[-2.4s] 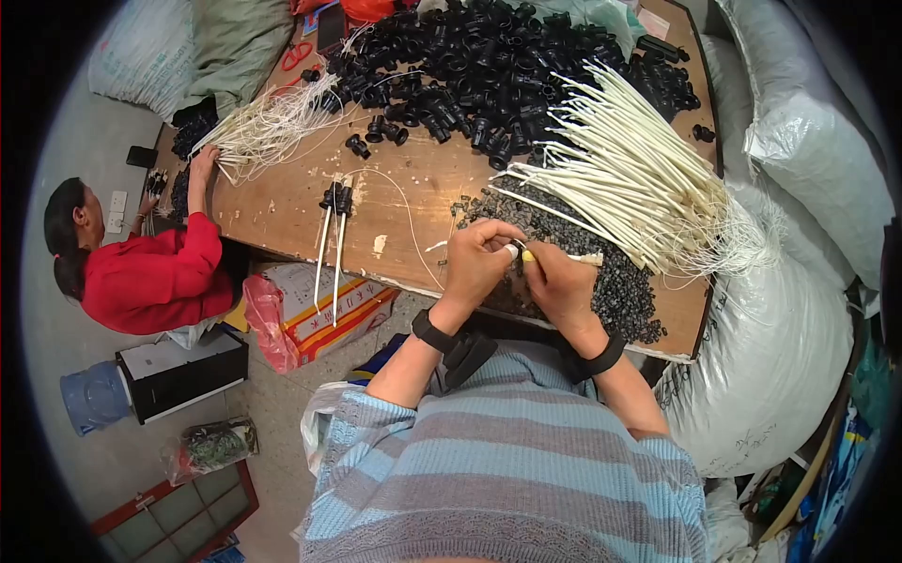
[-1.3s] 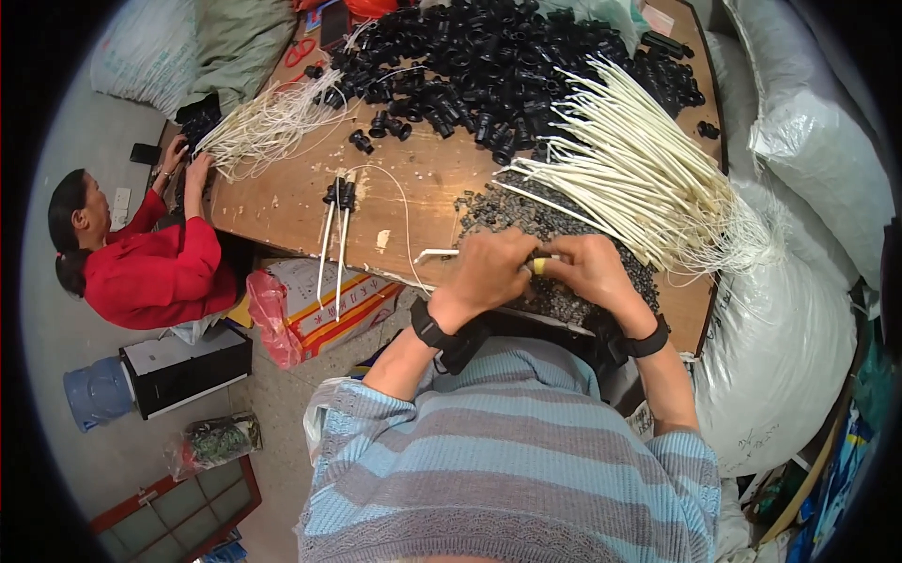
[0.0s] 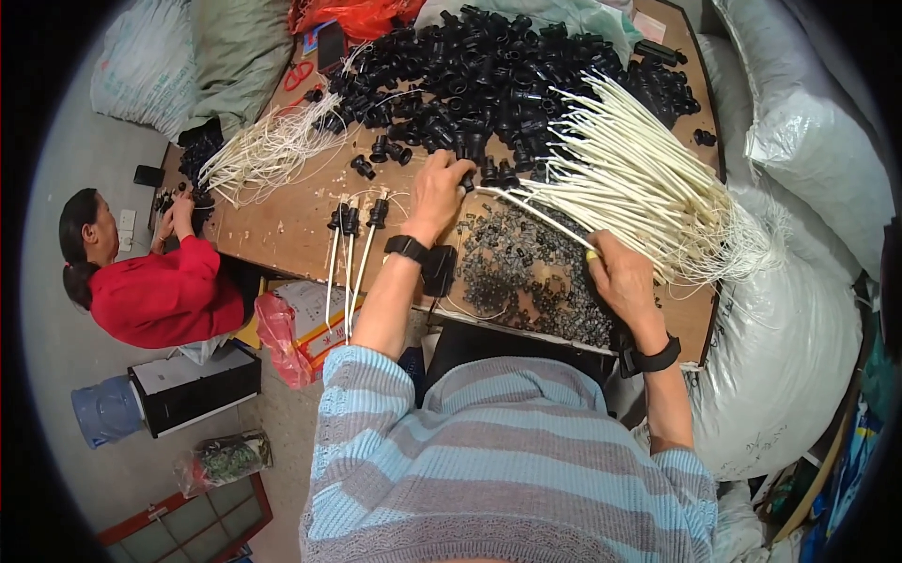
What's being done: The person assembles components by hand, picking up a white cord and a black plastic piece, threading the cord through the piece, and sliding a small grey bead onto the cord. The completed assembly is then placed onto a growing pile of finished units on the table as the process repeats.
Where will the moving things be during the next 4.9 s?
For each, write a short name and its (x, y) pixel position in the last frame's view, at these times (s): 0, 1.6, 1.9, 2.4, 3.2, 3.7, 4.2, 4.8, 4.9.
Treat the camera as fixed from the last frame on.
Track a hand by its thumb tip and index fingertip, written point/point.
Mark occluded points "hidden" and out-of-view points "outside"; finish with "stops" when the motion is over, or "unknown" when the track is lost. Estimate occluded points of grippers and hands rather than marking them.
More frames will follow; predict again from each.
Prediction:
white sleeved cord: (552, 222) (484, 270) (485, 276) (500, 287) (480, 293) (483, 277) (486, 292) (456, 291) (454, 291)
black plastic socket: (467, 180) (510, 266) (518, 274) (513, 289) (523, 265) (522, 263) (528, 275) (536, 282) (534, 282)
left hand: (460, 184)/(468, 170) (487, 274)/(509, 249) (498, 280)/(522, 253) (503, 273)/(510, 269) (512, 254)/(531, 223) (520, 262)/(525, 244) (521, 286)/(532, 264) (525, 294)/(525, 282) (520, 292)/(522, 280)
right hand: (592, 253)/(594, 250) (542, 272)/(537, 260) (537, 281)/(531, 266) (529, 292)/(524, 279) (539, 264)/(537, 264) (537, 262)/(532, 265) (553, 271)/(544, 256) (539, 291)/(550, 289) (533, 291)/(543, 288)

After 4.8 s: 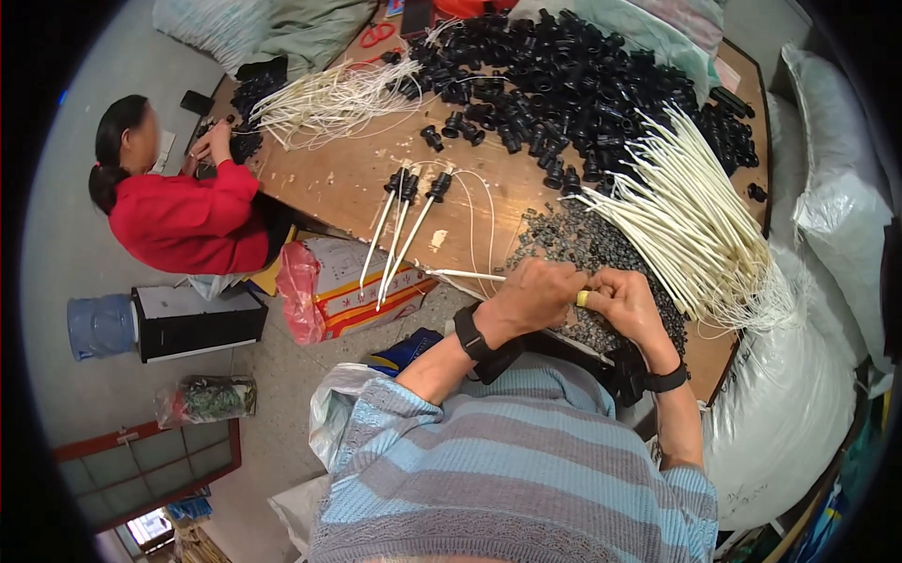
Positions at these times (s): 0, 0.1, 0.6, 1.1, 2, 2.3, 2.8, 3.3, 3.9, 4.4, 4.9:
white sleeved cord: (500, 280) (498, 279) (564, 337) (564, 329) (372, 229) (366, 225) stops
black plastic socket: (581, 289) (579, 288) (543, 338) (537, 341) (382, 187) stops
white sleeved cord: hidden hidden hidden hidden hidden hidden hidden (624, 243) (599, 244) (578, 256) (523, 246)
black plastic socket: hidden hidden hidden hidden hidden hidden hidden (519, 135) (512, 186) (525, 215) (578, 247)
left hand: (566, 298)/(570, 287) (561, 295)/(567, 285) (541, 349)/(559, 330) (539, 345)/(552, 347) (382, 194)/(376, 174) (441, 215)/(453, 189) (446, 234)/(456, 212) (514, 161)/(527, 145) (513, 190)/(517, 172) (517, 222)/(536, 210) (564, 252)/(574, 241)
right hand: (581, 299)/(591, 299) (575, 297)/(584, 297) (550, 349)/(546, 328) (545, 342)/(550, 338) (528, 343)/(526, 325) (530, 324)/(530, 311) (555, 329)/(552, 315) (655, 289)/(660, 274) (634, 280)/(632, 268) (619, 288)/(613, 276) (635, 271)/(637, 268)

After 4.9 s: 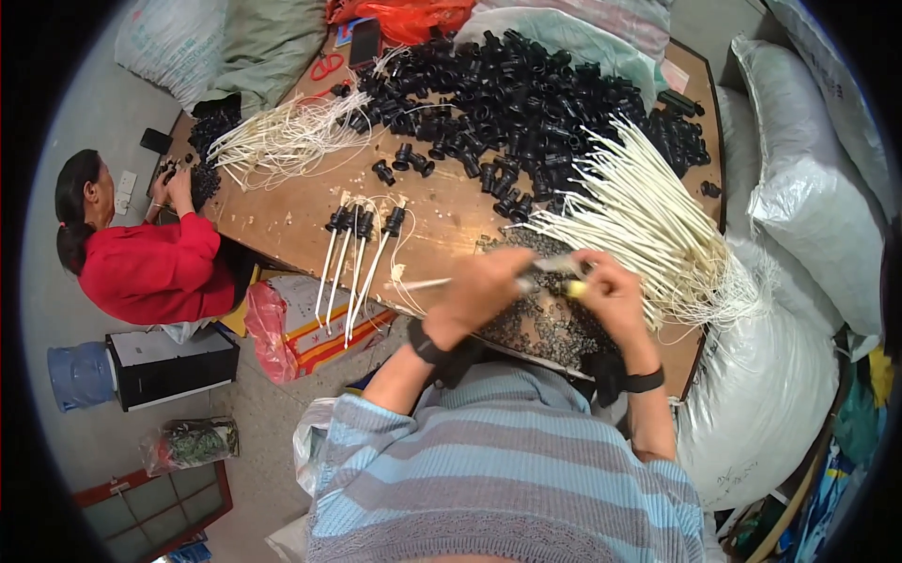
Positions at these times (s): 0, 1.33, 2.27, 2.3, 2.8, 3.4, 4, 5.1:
white sleeved cord: (479, 276) (474, 293) (475, 292) (474, 292) (484, 305) (502, 326) (499, 289) (489, 303)
black plastic socket: (533, 270) (511, 284) (512, 282) (512, 282) (513, 298) (528, 313) (544, 280) (538, 300)
left hand: (520, 277)/(528, 265) (495, 295)/(516, 272) (496, 296)/(516, 273) (497, 296)/(518, 274) (512, 306)/(528, 283) (468, 247)/(483, 233) (538, 285)/(548, 275) (529, 308)/(544, 287)
right hand: (590, 288)/(593, 285) (546, 297)/(543, 286) (548, 294)/(546, 282) (547, 294)/(545, 283) (535, 307)/(532, 294) (539, 301)/(536, 293) (559, 278)/(557, 272) (575, 309)/(563, 288)

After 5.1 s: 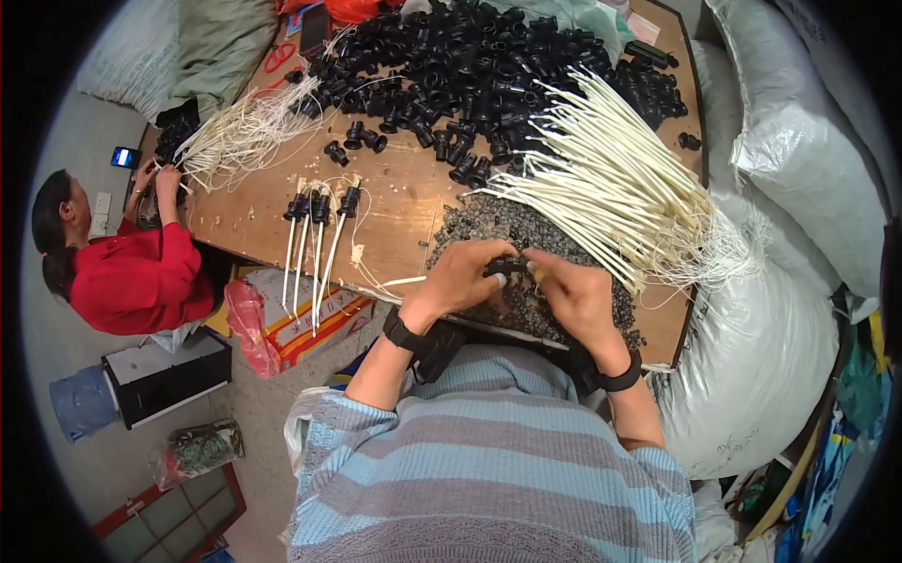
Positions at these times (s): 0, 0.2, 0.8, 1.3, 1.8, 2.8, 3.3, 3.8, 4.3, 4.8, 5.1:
white sleeved cord: (451, 274) (449, 277) (516, 324) (501, 323) (500, 319) (320, 268) stops
black plastic socket: (505, 267) (500, 263) (487, 332) (477, 335) (482, 335) (379, 254) (332, 215) stops
white sleeved cord: hidden hidden hidden hidden hidden hidden (543, 218) (506, 262) (467, 224) (478, 210) (504, 220)
black plastic socket: hidden hidden hidden hidden hidden hidden (454, 182) (483, 254) (455, 242) (466, 231) (486, 239)
left hand: (497, 276)/(512, 253) (494, 270)/(505, 252) (487, 346)/(510, 323) (488, 338)/(497, 342) (487, 333)/(495, 340) (379, 214)/(375, 186) (452, 187)/(452, 168) (463, 244)/(485, 239) (468, 249)/(464, 235) (480, 242)/(479, 231) (497, 252)/(504, 237)
right hand: (545, 274)/(530, 253) (534, 283)/(516, 258) (499, 341)/(494, 314) (493, 332)/(495, 326) (498, 327)/(500, 326) (530, 300)/(529, 283) (594, 260)/(598, 254) (535, 287)/(526, 252) (586, 254)/(589, 269) (503, 271)/(505, 252) (504, 274)/(510, 261)

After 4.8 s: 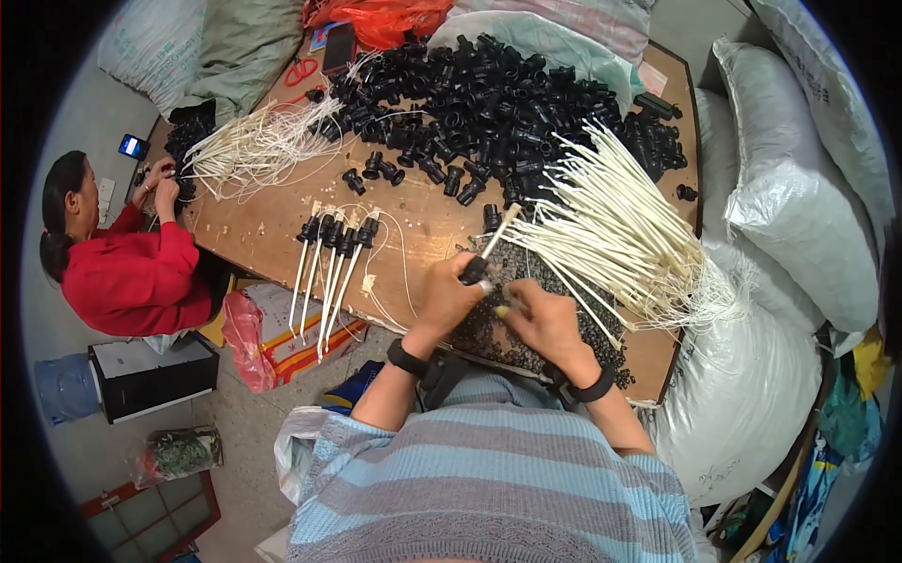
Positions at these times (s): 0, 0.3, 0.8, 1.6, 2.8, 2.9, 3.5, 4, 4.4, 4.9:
white sleeved cord: (486, 251) (511, 263) (470, 292) (469, 312) (472, 310) (478, 302) (479, 302) (466, 306) (464, 311) (442, 310)
black plastic socket: (474, 270) (493, 279) (491, 288) (489, 306) (503, 302) (500, 297) (497, 300) (489, 300) (503, 304) (521, 319)
left hand: (486, 282)/(485, 271) (503, 293)/(509, 278) (471, 297)/(492, 276) (486, 306)/(492, 296) (497, 292)/(510, 285) (492, 295)/(498, 285) (490, 297)/(500, 286) (488, 297)/(494, 285) (495, 316)/(510, 291) (504, 331)/(521, 310)
right hand: (507, 311)/(511, 293) (508, 314)/(515, 302) (517, 300)/(516, 287) (511, 312)/(507, 299) (510, 296)/(511, 294) (511, 299)/(515, 296) (508, 310)/(509, 297) (514, 313)/(509, 300) (534, 311)/(524, 295) (519, 334)/(524, 333)

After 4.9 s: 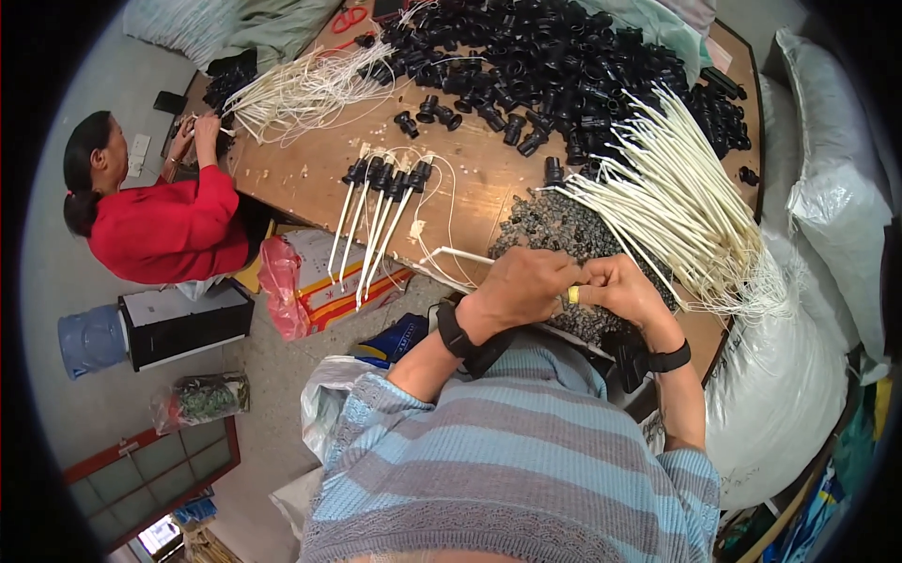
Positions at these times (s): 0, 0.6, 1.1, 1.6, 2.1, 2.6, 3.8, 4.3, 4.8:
white sleeved cord: (493, 262) (465, 268) (550, 320) (543, 312) (421, 248) (403, 247) stops
black plastic socket: (575, 280) (544, 278) (523, 332) (516, 323) (434, 190) stops
white sleeved cord: hidden hidden hidden hidden (636, 266) (607, 238) (542, 224) (501, 258) (503, 263)
black plastic socket: (554, 172) (554, 172) (554, 172) (554, 172) (554, 172) (549, 165) (531, 234) (538, 249) (550, 261)
left hand: (556, 291)/(577, 271) (526, 279)/(540, 264) (519, 341)/(534, 339) (508, 328)/(517, 325) (441, 220)/(433, 181) (541, 176)/(543, 159) (531, 248)/(535, 236) (516, 260)/(541, 237) (522, 269)/(553, 248)
right hand: (572, 296)/(576, 295) (548, 286)/(559, 274) (529, 335)/(526, 334) (538, 336)/(549, 331) (553, 333)/(556, 310) (645, 277)/(650, 270) (563, 295)/(566, 272) (574, 273)/(576, 261) (566, 281)/(565, 265)

